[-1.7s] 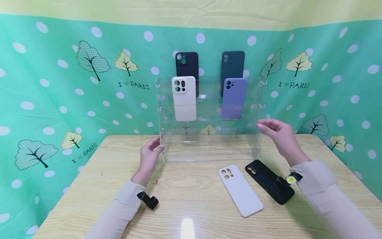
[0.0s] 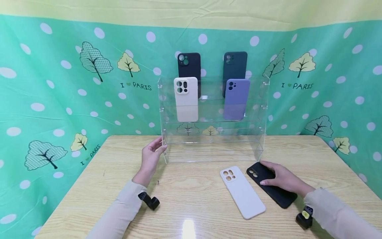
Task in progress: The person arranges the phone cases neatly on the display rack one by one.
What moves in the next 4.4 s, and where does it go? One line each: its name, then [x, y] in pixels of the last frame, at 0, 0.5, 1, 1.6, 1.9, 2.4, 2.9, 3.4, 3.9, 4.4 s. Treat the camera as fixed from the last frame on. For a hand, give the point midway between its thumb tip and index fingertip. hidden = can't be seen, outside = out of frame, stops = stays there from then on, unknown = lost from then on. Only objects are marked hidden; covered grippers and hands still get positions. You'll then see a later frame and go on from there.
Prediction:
black phone case: [272, 185] [271, 184] [272, 179] [249, 153] [232, 140] [209, 123] [199, 111] [189, 107] [187, 113] [187, 118]
right hand: [259, 172] [261, 167] [262, 159] [248, 137] [235, 123] [214, 108] [205, 96] [195, 94] [193, 100] [194, 108]

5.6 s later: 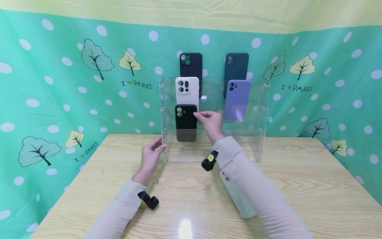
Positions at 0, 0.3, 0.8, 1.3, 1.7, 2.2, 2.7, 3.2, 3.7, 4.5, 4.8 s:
white phone case: [239, 195] [239, 195] [239, 195] [239, 195] [239, 195] [239, 195] [239, 195] [239, 195] [243, 194] [242, 194] [243, 185]
right hand: [193, 113] [193, 113] [201, 111] [218, 129] [227, 152] [232, 170] [232, 173] [232, 176] [232, 176] [236, 167] [239, 159]

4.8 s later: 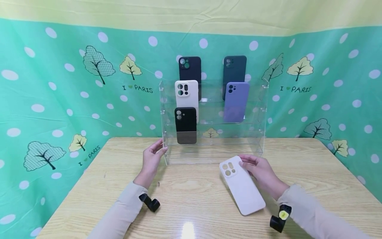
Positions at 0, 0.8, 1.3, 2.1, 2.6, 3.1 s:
white phone case: [242, 185] [241, 144] [242, 120] [239, 109] [237, 117] [237, 122]
right hand: [239, 160] [246, 122] [253, 99] [251, 91] [248, 100] [246, 107]

